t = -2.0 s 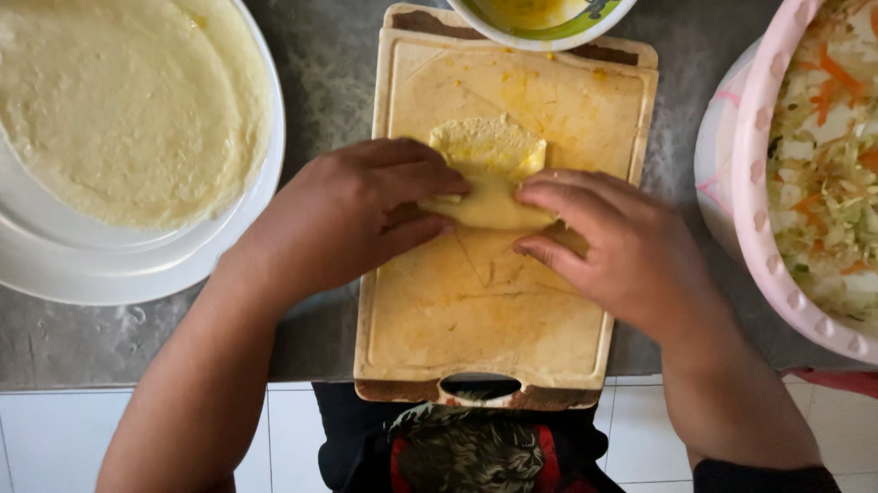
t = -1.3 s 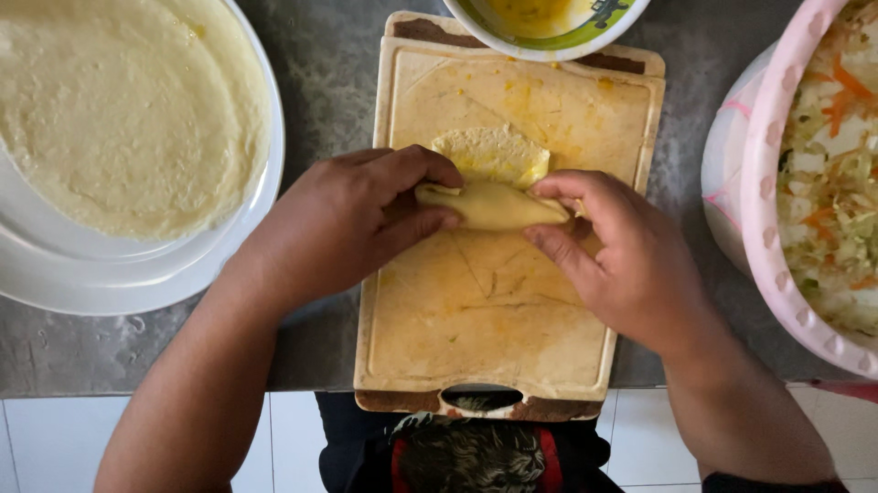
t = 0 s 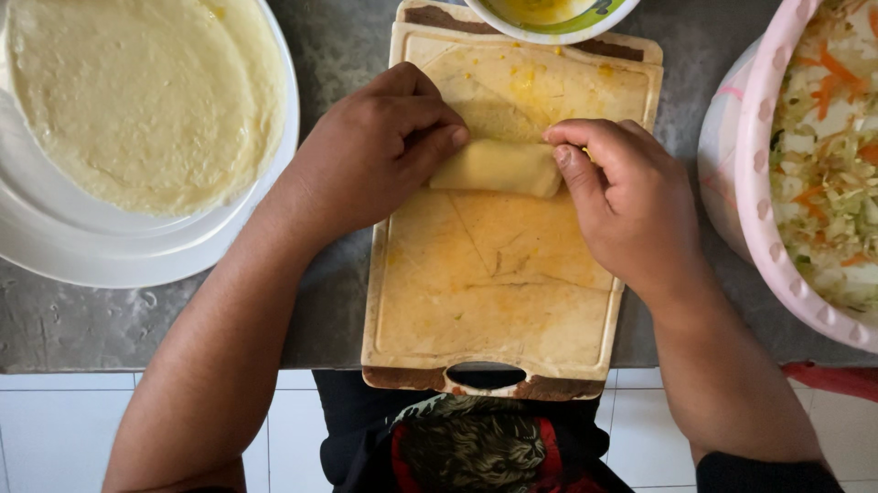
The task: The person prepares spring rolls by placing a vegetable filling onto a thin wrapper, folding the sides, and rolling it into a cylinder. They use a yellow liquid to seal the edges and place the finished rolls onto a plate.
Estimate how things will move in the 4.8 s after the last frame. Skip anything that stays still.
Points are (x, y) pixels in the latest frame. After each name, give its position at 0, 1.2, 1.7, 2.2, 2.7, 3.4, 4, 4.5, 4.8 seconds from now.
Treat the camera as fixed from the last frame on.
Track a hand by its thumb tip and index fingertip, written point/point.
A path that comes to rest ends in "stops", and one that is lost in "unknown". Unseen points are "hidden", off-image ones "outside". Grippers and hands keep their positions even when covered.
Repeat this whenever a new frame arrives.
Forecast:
left hand: (463, 137)/(458, 127) (436, 150)/(437, 130) (443, 162)/(445, 142) (431, 125)/(433, 115) (425, 123)/(427, 111) (433, 140)/(439, 122) (440, 157)/(448, 130) (438, 154)/(446, 133) (439, 165)/(447, 143)
right hand: (561, 148)/(557, 130) (579, 150)/(586, 132) (549, 114)/(579, 56) unknown

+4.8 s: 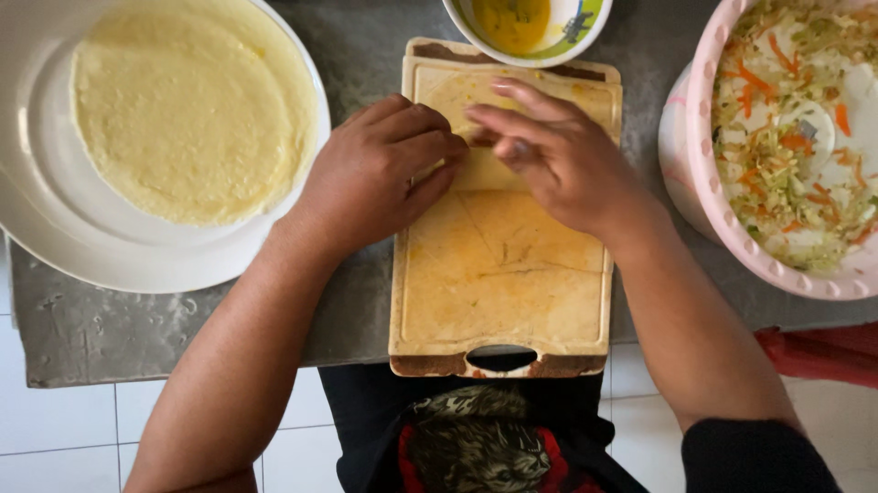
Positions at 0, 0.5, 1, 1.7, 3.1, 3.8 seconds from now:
rolled spring roll: (491, 166) (493, 166) (492, 167) (495, 162) (492, 135) (490, 110)
left hand: (450, 170)/(457, 151) (453, 200)/(466, 153) (456, 196)/(466, 147) (462, 189)/(467, 145) (415, 80)/(411, 64) (414, 80)/(408, 59)
right hand: (498, 155)/(475, 112) (520, 212)/(534, 165) (505, 201)/(522, 158) (501, 204)/(518, 142) (502, 143)/(501, 107) (488, 143)/(487, 78)

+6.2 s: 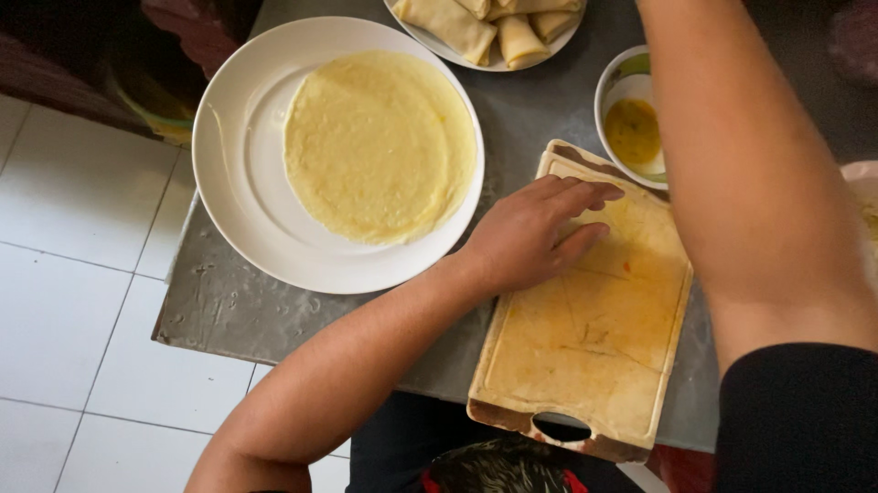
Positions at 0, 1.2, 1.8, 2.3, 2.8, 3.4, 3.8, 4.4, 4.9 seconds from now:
left hand: (599, 234)/(618, 192) (389, 211)/(391, 183) (329, 114)/(314, 90) (334, 92)/(320, 82) (328, 96)/(323, 86) (332, 90)/(335, 86) (342, 101)/(332, 82) (348, 116)/(339, 95) (388, 170)/(372, 142)
right hand: outside/(578, 1) (668, 378)/(669, 358) (586, 390)/(587, 363) (595, 377)/(594, 352) (600, 370)/(599, 347) (610, 359)/(608, 336) (586, 286)/(580, 260) (416, 74)/(405, 44) (445, 87)/(449, 72)

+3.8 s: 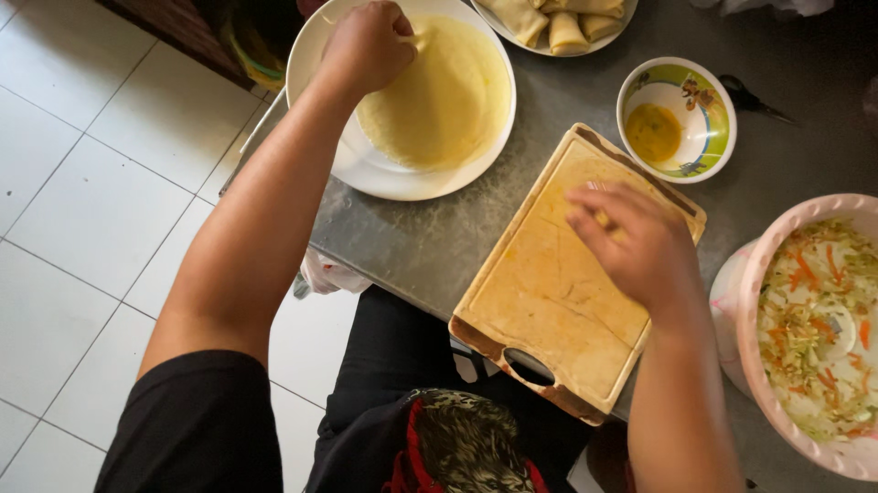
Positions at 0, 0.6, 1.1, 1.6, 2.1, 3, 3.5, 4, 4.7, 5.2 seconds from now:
thin round yellow wrapper: (431, 93) (436, 93) (430, 95) (421, 85) (414, 86) (412, 88) (412, 90) (408, 97) (387, 115) (316, 94)
left hand: (406, 49)/(401, 33) (409, 51)/(406, 32) (429, 98)/(423, 69) (462, 156)/(462, 140) (478, 137)/(442, 119) (456, 92)/(436, 105) (460, 82)/(440, 94) (413, 71)/(399, 87) (360, 77)/(358, 85) (265, 25)/(270, 39)
right hand: (571, 213)/(571, 193) (471, 38)/(468, 11) (491, 56)/(498, 44) (494, 47)/(503, 50) (457, 36)/(457, 33) (489, 143)/(482, 129) (471, 139)/(470, 130) (486, 68)/(475, 60) (405, 57)/(388, 52) (413, 71)/(408, 65)

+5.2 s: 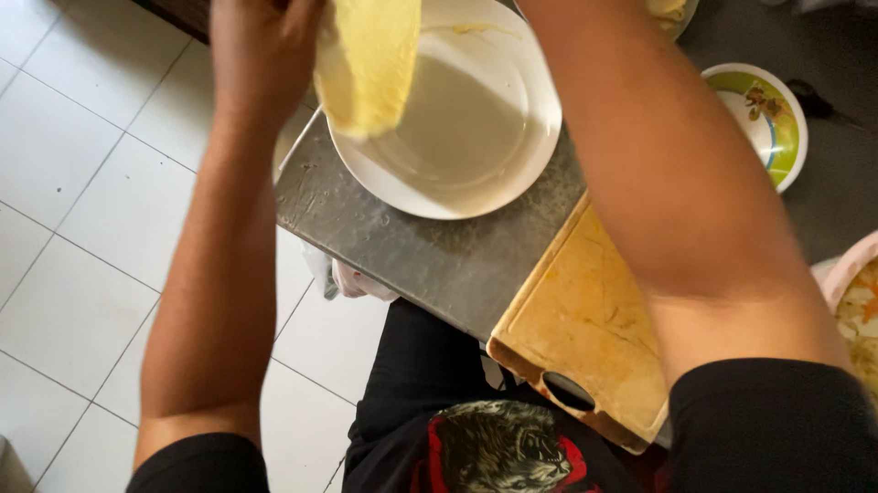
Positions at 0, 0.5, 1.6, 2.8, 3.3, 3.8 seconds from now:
thin round yellow wrapper: (368, 55) (519, 125) (607, 281) (592, 293) stops
left hand: outside (477, 97)/(478, 81) (625, 207)/(627, 192) (586, 210)/(591, 206) (600, 212)/(599, 209) (601, 212)/(605, 204)
right hand: (472, 33)/(467, 26) (632, 160)/(646, 132) (701, 277)/(709, 263) (825, 399)/(840, 381) unknown

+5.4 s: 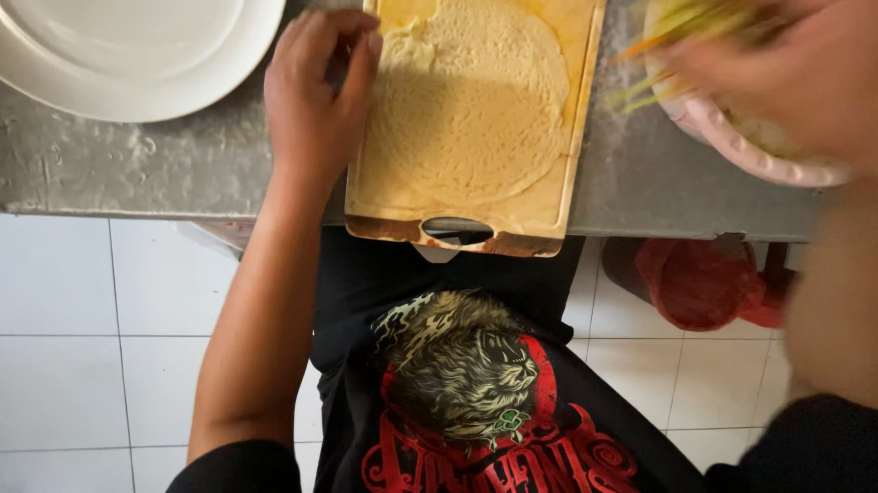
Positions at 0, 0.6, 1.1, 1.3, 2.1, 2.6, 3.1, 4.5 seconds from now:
handful of shredded vegetable filling: hidden (458, 161) (455, 171) (460, 164) (471, 160) (471, 168) (475, 171) (466, 164)
left hand: (371, 41)/(367, 30) (457, 191)/(451, 135) (437, 198)/(447, 150) (436, 176)/(439, 150) (452, 184)/(448, 154) (441, 174)/(435, 158) (441, 171)/(438, 158) (451, 176)/(448, 145)

